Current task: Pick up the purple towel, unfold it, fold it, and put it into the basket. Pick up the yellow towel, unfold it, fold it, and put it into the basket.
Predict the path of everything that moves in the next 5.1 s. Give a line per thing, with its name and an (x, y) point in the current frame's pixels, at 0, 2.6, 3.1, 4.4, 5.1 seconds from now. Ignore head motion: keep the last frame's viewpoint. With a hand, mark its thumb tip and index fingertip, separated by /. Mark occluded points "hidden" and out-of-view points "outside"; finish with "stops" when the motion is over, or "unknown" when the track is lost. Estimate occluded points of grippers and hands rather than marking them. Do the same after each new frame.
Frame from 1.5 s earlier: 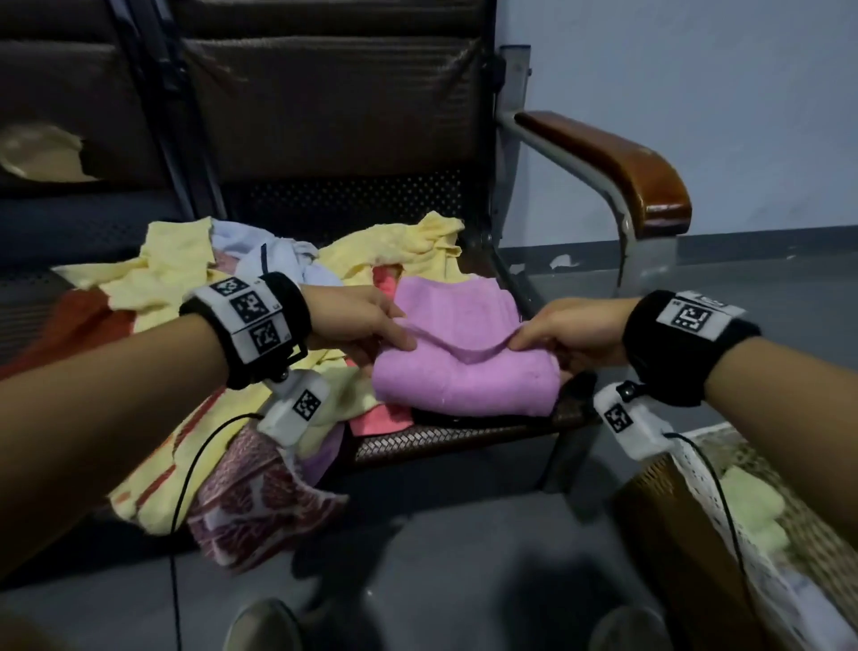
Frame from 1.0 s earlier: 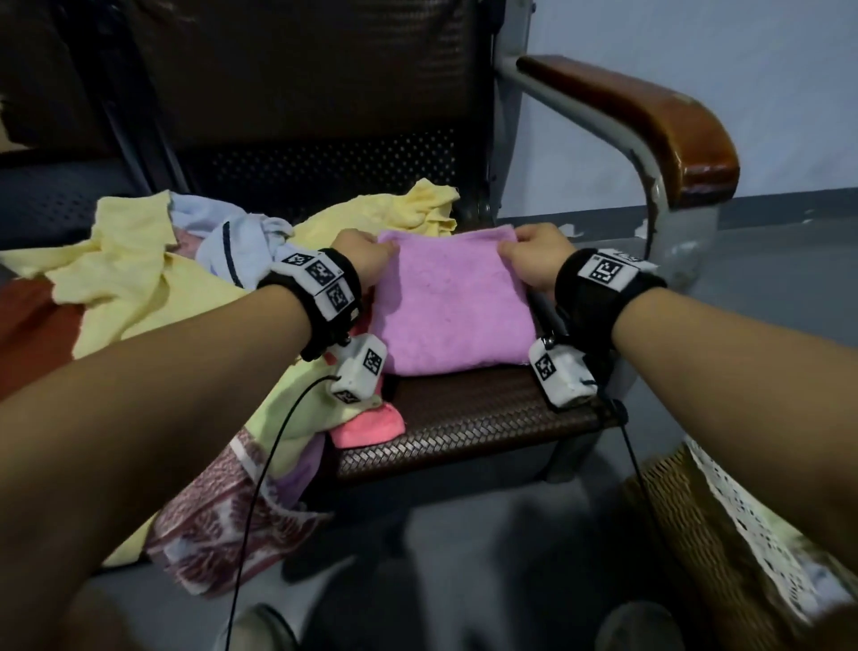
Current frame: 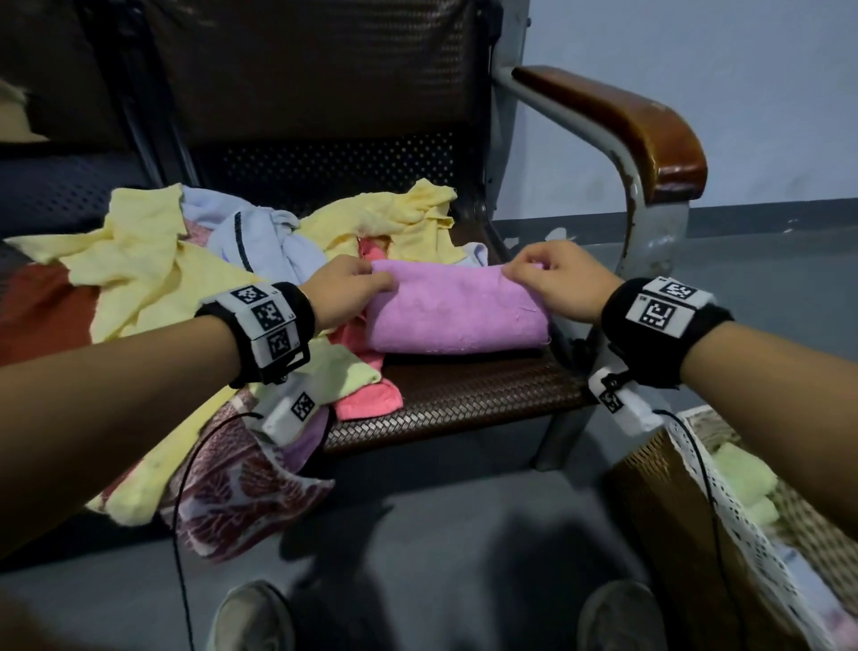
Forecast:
purple towel: (456, 310) (799, 566) (798, 548) stops
plain yellow towel: (369, 221) (369, 221) (369, 221) (345, 248) (471, 315)
left hand: (397, 282)/(379, 298) outside/(837, 520) (687, 318)/(666, 332) (311, 262)/(279, 239) (485, 290)/(494, 279)
right hand: (501, 264)/(509, 287) (839, 527)/(844, 540) (678, 340)/(674, 337) (370, 217)/(364, 242) (476, 218)/(460, 270)

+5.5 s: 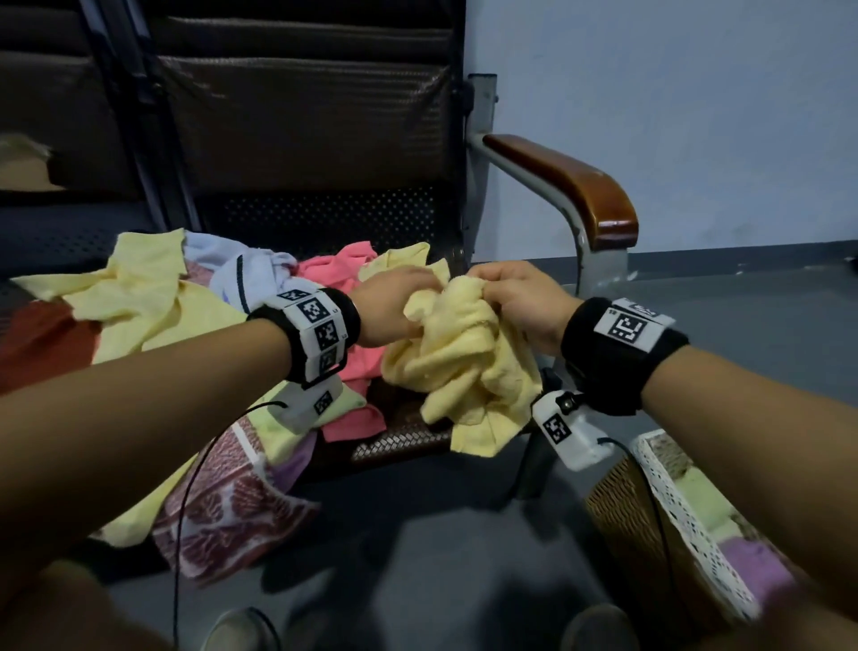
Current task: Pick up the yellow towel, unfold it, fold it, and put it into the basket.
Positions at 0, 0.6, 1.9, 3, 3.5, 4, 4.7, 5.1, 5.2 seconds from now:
plain yellow towel: (464, 360) (432, 327) (422, 312) (399, 323) (406, 298) (409, 315) (375, 276) (392, 262) (387, 255)
left hand: (428, 325)/(442, 297) (408, 289)/(399, 284) (353, 234)/(345, 261) (403, 205)/(413, 212) (319, 214)/(320, 213) (324, 229)/(313, 246) (270, 190)/(267, 188) (281, 150)/(270, 140) (279, 122)/(244, 123)
right hand: (474, 303)/(459, 310) (475, 257)/(454, 246) (460, 244)/(481, 246) (375, 293)/(412, 311) (478, 224)/(468, 249) (459, 285)/(462, 297) (515, 240)/(500, 250) (521, 178)/(500, 189) (525, 158)/(509, 178)

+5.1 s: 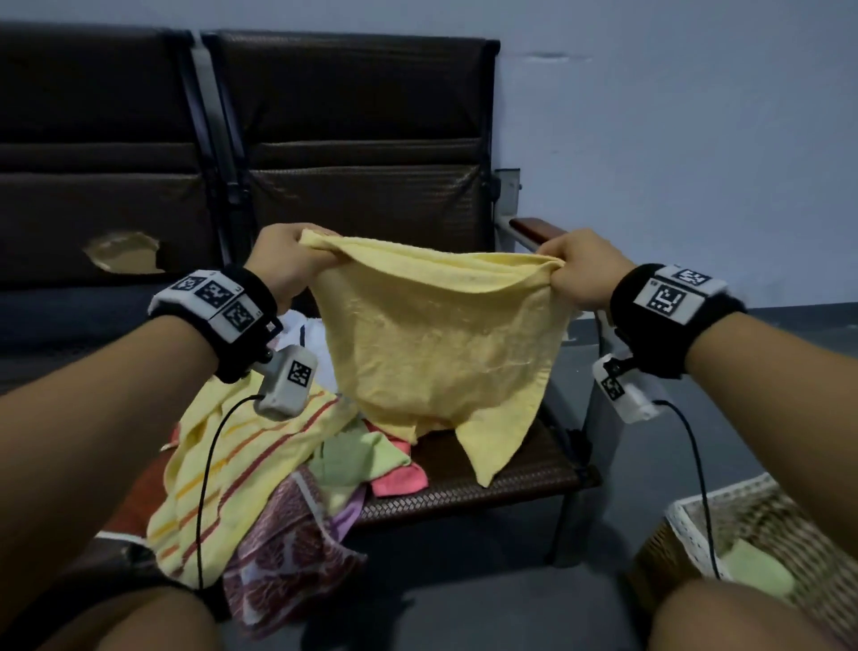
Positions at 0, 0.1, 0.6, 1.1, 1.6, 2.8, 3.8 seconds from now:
plain yellow towel: (440, 342) (436, 338) (444, 324) (458, 337) (461, 331) (443, 403) (454, 410)
left hand: (353, 254)/(345, 247) (354, 236)/(328, 237) (350, 202)/(343, 235) (426, 244)/(439, 218) (437, 202)/(420, 222) (423, 352)/(418, 354) (409, 393)/(398, 407)
right hand: (544, 271)/(527, 281) (547, 257)/(534, 272) (520, 221)/(522, 249) (479, 251)/(450, 251) (489, 225)/(503, 237) (471, 356)/(477, 367) (492, 387)/(512, 403)

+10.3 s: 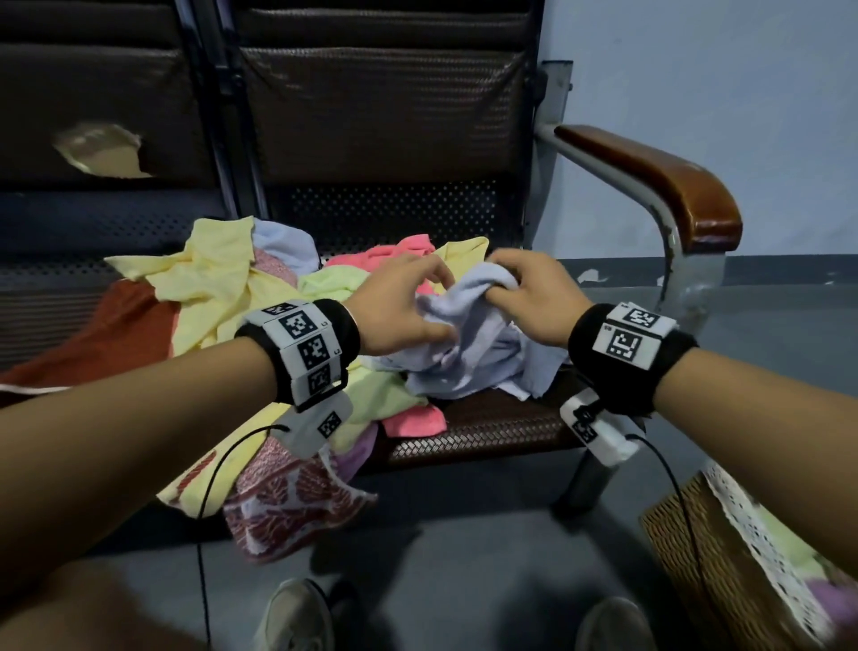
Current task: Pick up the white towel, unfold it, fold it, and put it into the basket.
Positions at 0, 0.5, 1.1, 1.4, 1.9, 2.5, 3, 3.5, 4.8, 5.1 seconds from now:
white towel with stripes: (476, 338) (471, 339) (449, 307) (459, 326) (482, 309) (457, 289) (475, 322) (473, 286) (449, 259) (445, 227)
left hand: (451, 325)/(444, 299) (470, 305)/(467, 268) (426, 264)/(398, 261) (455, 293)/(446, 273) (458, 283)/(432, 257) (427, 192)/(455, 202) (457, 213)/(449, 207) (441, 175)/(443, 204) (303, 144)/(333, 131) (257, 67)/(278, 121)
right hand: (487, 292)/(486, 295) (482, 270)/(475, 273) (500, 264)/(481, 279) (452, 280)/(476, 276) (517, 240)/(529, 275) (517, 328)/(496, 347) (423, 267)/(465, 307) (510, 228)/(512, 258) (541, 249)/(553, 272) (547, 214)/(595, 217)

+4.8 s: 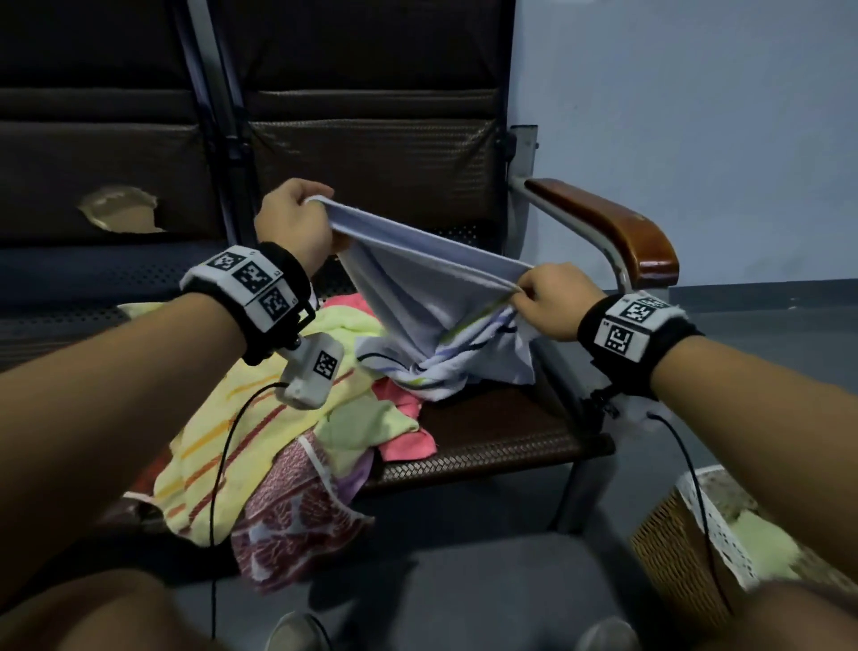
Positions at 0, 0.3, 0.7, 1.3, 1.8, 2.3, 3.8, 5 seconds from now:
white towel with stripes: (432, 302) (427, 279) (423, 260) (460, 285) (462, 290) (481, 320) (464, 368) (475, 374)
left hand: (307, 211)/(333, 199) (272, 155)/(288, 194) (334, 125)/(342, 150) (339, 134)/(341, 167) (470, 185)/(482, 196) (444, 196)/(445, 195) (425, 317)/(424, 313) (438, 397)/(440, 355)
right hand: (512, 290)/(524, 309) (512, 263)/(550, 264) (565, 150)/(547, 166) (533, 156)/(545, 196) (483, 197)/(469, 198) (498, 221)/(509, 222) (477, 325)/(481, 302) (482, 350)/(479, 341)

